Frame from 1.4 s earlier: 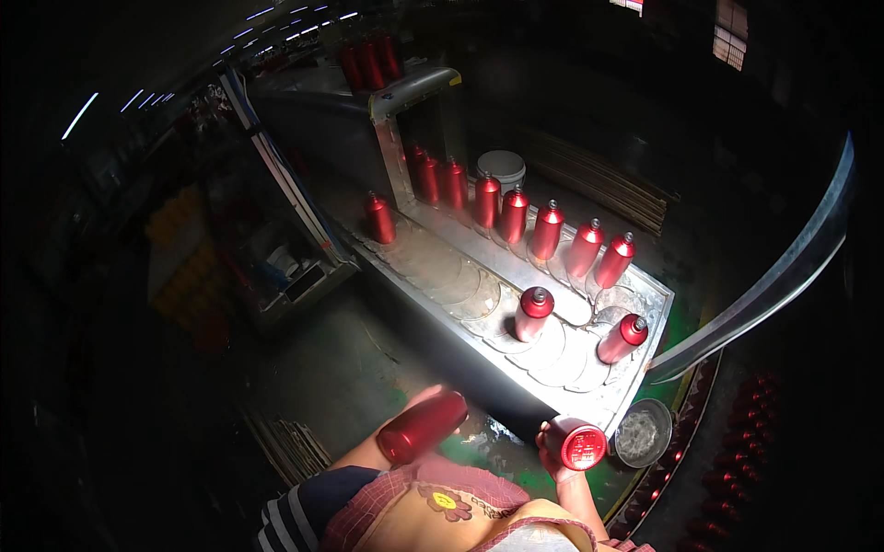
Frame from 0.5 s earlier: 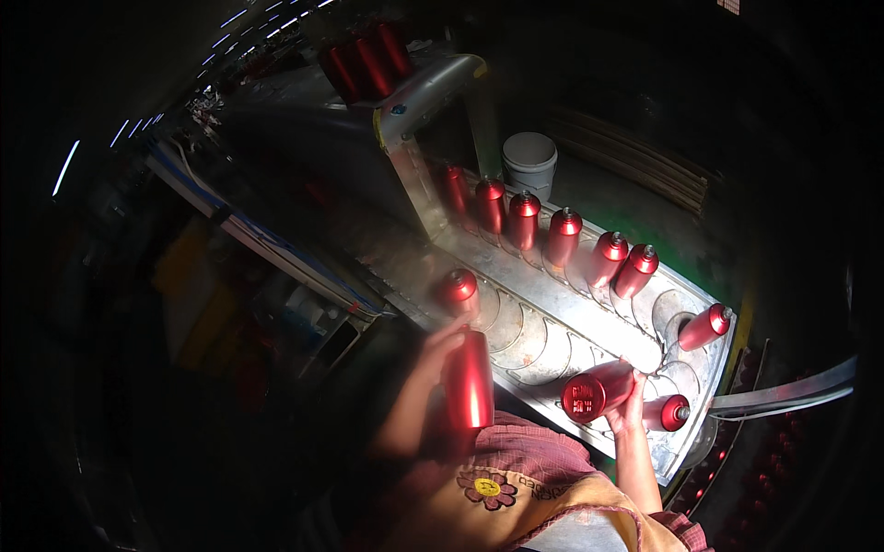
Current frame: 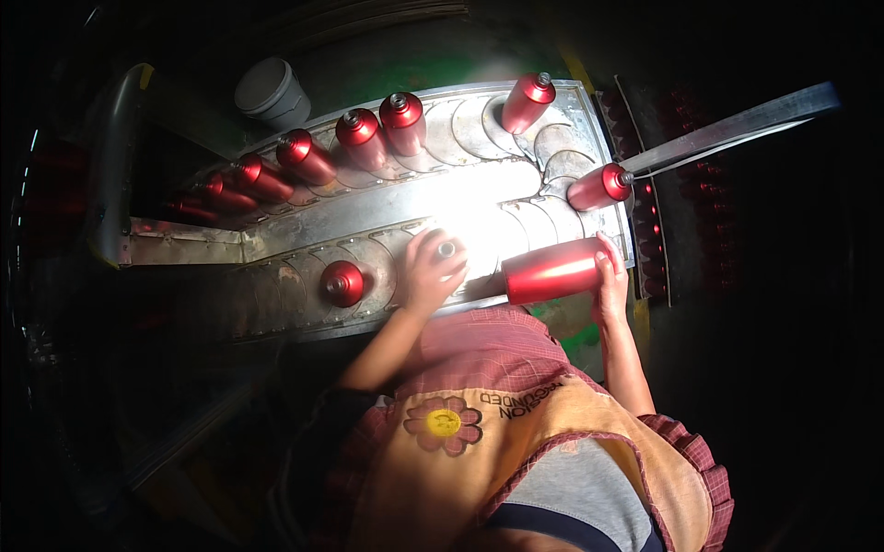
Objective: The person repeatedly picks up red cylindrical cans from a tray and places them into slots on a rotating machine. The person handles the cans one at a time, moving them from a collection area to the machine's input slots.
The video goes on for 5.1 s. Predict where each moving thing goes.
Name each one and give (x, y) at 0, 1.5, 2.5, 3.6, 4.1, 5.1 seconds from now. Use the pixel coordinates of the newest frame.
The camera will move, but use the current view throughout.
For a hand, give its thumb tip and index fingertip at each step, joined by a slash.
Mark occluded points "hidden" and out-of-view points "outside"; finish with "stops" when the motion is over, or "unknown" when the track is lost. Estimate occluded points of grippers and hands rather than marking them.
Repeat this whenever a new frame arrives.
red metal bottle: (555, 270) (520, 252) hidden hidden hidden hidden
red metal bottle: hidden hidden hidden (720, 221) (726, 222) (681, 137)
red metal bottle: hidden hidden hidden (720, 282) (720, 280) (733, 162)
left hand: (464, 267)/(470, 252) (318, 129)/(304, 112) (710, 299)/(707, 299) (709, 234)/(715, 230) (712, 214)/(714, 207) (672, 146)/(679, 150)
right hand: (599, 250)/(598, 229) (493, 157)/(475, 136) (728, 327)/(729, 317) (712, 278)/(719, 275) (723, 290)/(726, 287) (730, 169)/(722, 156)

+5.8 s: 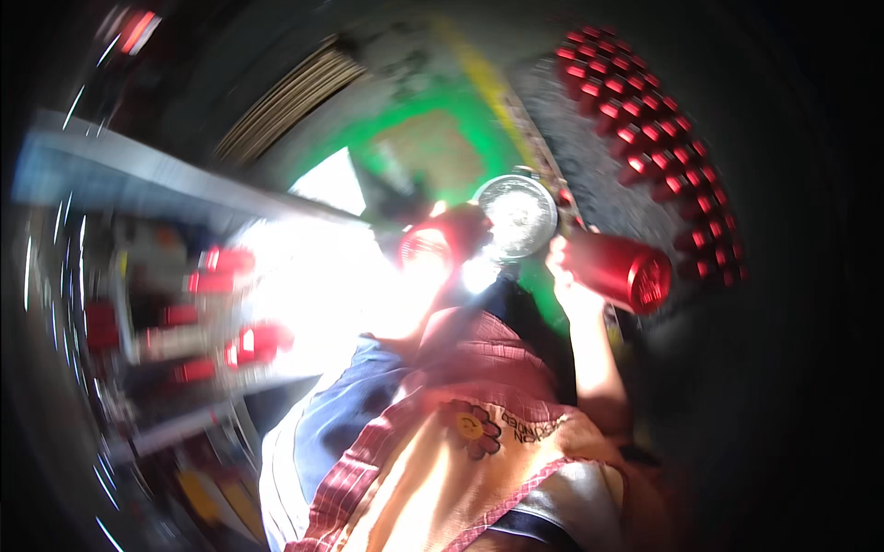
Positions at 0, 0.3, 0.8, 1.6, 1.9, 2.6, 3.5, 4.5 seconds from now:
red metal bottle: (442, 241) (381, 385) (206, 273) (185, 280) (185, 280) (185, 280) hidden hidden
red metal bottle: (617, 269) (577, 347) (442, 354) (240, 232) (208, 263) (208, 263) hidden hidden
red metal bottle: (698, 256) (698, 256) (698, 256) (698, 256) (698, 256) (698, 256) (698, 256) (621, 289)
red metal bottle: (702, 287) (702, 287) (702, 287) (702, 287) (702, 287) (702, 287) (702, 287) (697, 353)
left hand: (458, 220)/(481, 221) (365, 327)/(388, 325) (196, 260)/(190, 253) (211, 340)/(201, 334) (232, 328)/(225, 325) (291, 337)/(309, 345) (714, 274)/(729, 264) (648, 252)/(644, 237)
right hand: (607, 252)/(591, 245) (571, 337)/(546, 330) (464, 324)/(430, 311) (248, 238)/(236, 228) (218, 269)/(205, 260) (441, 391)/(415, 380) (703, 325)/(720, 314) (725, 354)/(726, 341)

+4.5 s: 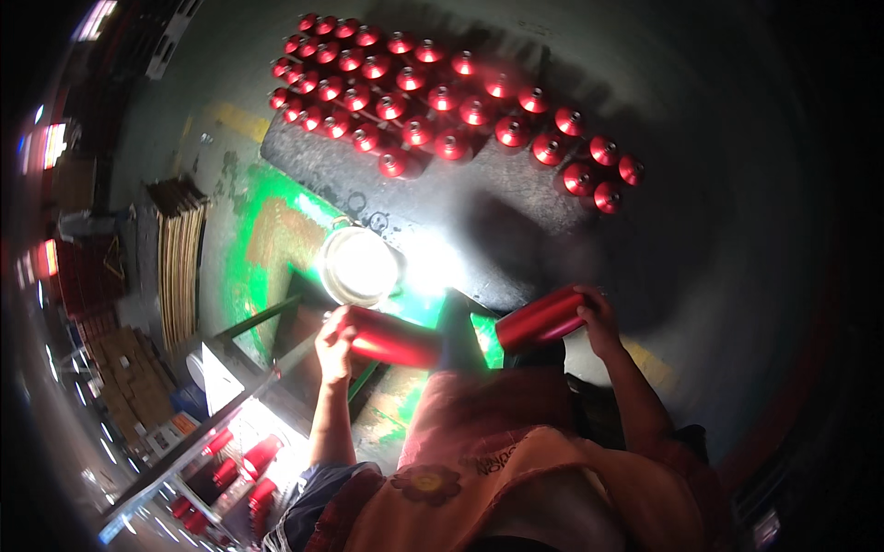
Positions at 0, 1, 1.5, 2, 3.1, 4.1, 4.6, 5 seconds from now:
red metal bottle: (391, 338) (252, 338) (300, 394) (334, 485) (212, 468) (219, 474) (219, 474) hidden
red metal bottle: (541, 320) (288, 335) (348, 382) (346, 463) (205, 464) (215, 461) (215, 461) hidden
left hand: (351, 331)/(350, 310) (258, 312)/(262, 300) (294, 373)/(309, 359) (320, 473)/(329, 460) (223, 468)/(216, 467) (262, 468)/(253, 466) (289, 480)/(286, 477) (356, 440)/(359, 430)
right hand: (574, 309)/(572, 289) (291, 309)/(285, 313) (344, 336)/(323, 351) (329, 431)/(317, 438) (214, 461)/(205, 460) (238, 472)/(231, 471) (304, 486)/(293, 488) (410, 450)/(385, 449)

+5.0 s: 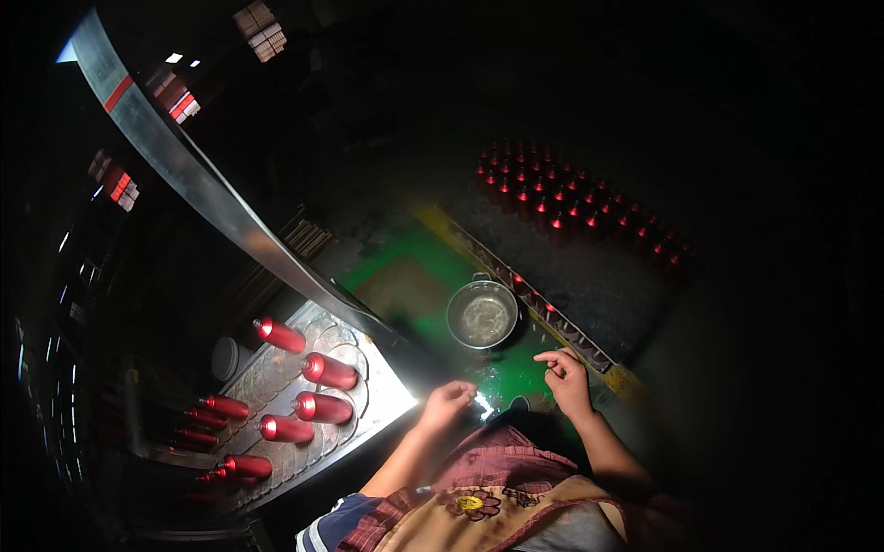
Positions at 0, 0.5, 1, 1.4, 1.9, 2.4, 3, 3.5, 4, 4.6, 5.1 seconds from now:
red metal bottle: hidden (625, 214) (625, 214) (616, 223) (568, 298) (469, 325) (421, 312) (443, 353) (395, 515) (298, 436) (316, 455)
red metal bottle: hidden (676, 253) (676, 253) (674, 261) (658, 286) (539, 248) (475, 227) (513, 289) (427, 416) (217, 410) (225, 397)
left hand: (472, 394)/(476, 389) (573, 271)/(575, 268) (619, 241)/(626, 225) (618, 245)/(623, 234) (558, 291)/(545, 282) (442, 294)/(456, 286) (420, 287)/(427, 273) (405, 327)/(419, 314) (320, 511)/(331, 499) (258, 457)/(249, 449) (223, 483)/(213, 479)
right hand: (550, 377)/(536, 360) (646, 364)/(648, 355) (663, 279)/(668, 262) (664, 279)/(668, 268) (667, 292)/(665, 284) (542, 237)/(530, 243) (484, 230)/(456, 237) (513, 296)/(493, 299) (429, 385)/(411, 396) (214, 394)/(212, 374) (220, 408)/(209, 401)

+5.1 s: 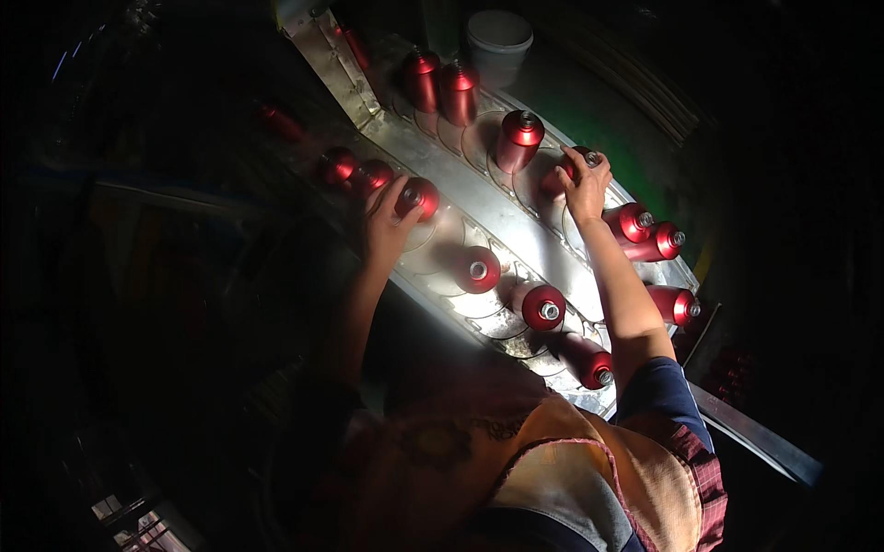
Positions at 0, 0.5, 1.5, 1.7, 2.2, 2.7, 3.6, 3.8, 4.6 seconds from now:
red metal bottle: (570, 171) (395, 62) (395, 62) (395, 62) hidden hidden hidden hidden hidden
left hand: (413, 208)/(402, 179) (437, 239)/(448, 214) (402, 184)/(406, 161) (401, 128)/(401, 110) (460, 82)/(462, 70) (439, 27)/(436, 17) (569, 527)/(547, 531) (578, 509)/(575, 507) (590, 519)/(599, 522)
right hand: (560, 173)/(566, 148) (492, 230)/(493, 188) (490, 295)/(499, 271) (496, 293)/(510, 271) (501, 331)/(539, 330) (454, 393)/(481, 401) (520, 548)/(538, 545) outside/(536, 550) (590, 529)/(602, 530)

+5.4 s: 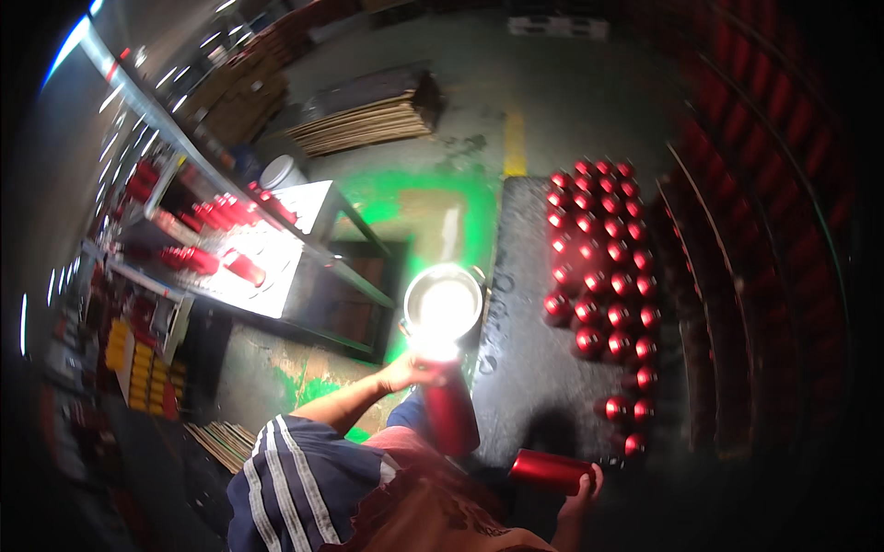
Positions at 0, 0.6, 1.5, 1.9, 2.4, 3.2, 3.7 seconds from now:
red metal bottle: (449, 410) (378, 271) (369, 224) (276, 318) (190, 266) (224, 193) (211, 199)
red metal bottle: (552, 472) (471, 291) (439, 259) (395, 383) (329, 397) (238, 190) (244, 192)
left hand: (441, 383)/(455, 365) (377, 257)/(392, 261) (390, 220)/(403, 223) (286, 300)/(301, 309) (175, 229)/(187, 229) (227, 195)/(227, 184) (226, 192)/(228, 185)
right hand: (586, 479)/(593, 466) (461, 273)/(448, 261) (440, 247)/(423, 232) (400, 365)/(379, 352) (338, 381)/(327, 363) (239, 188)/(241, 174) (244, 198)/(241, 186)

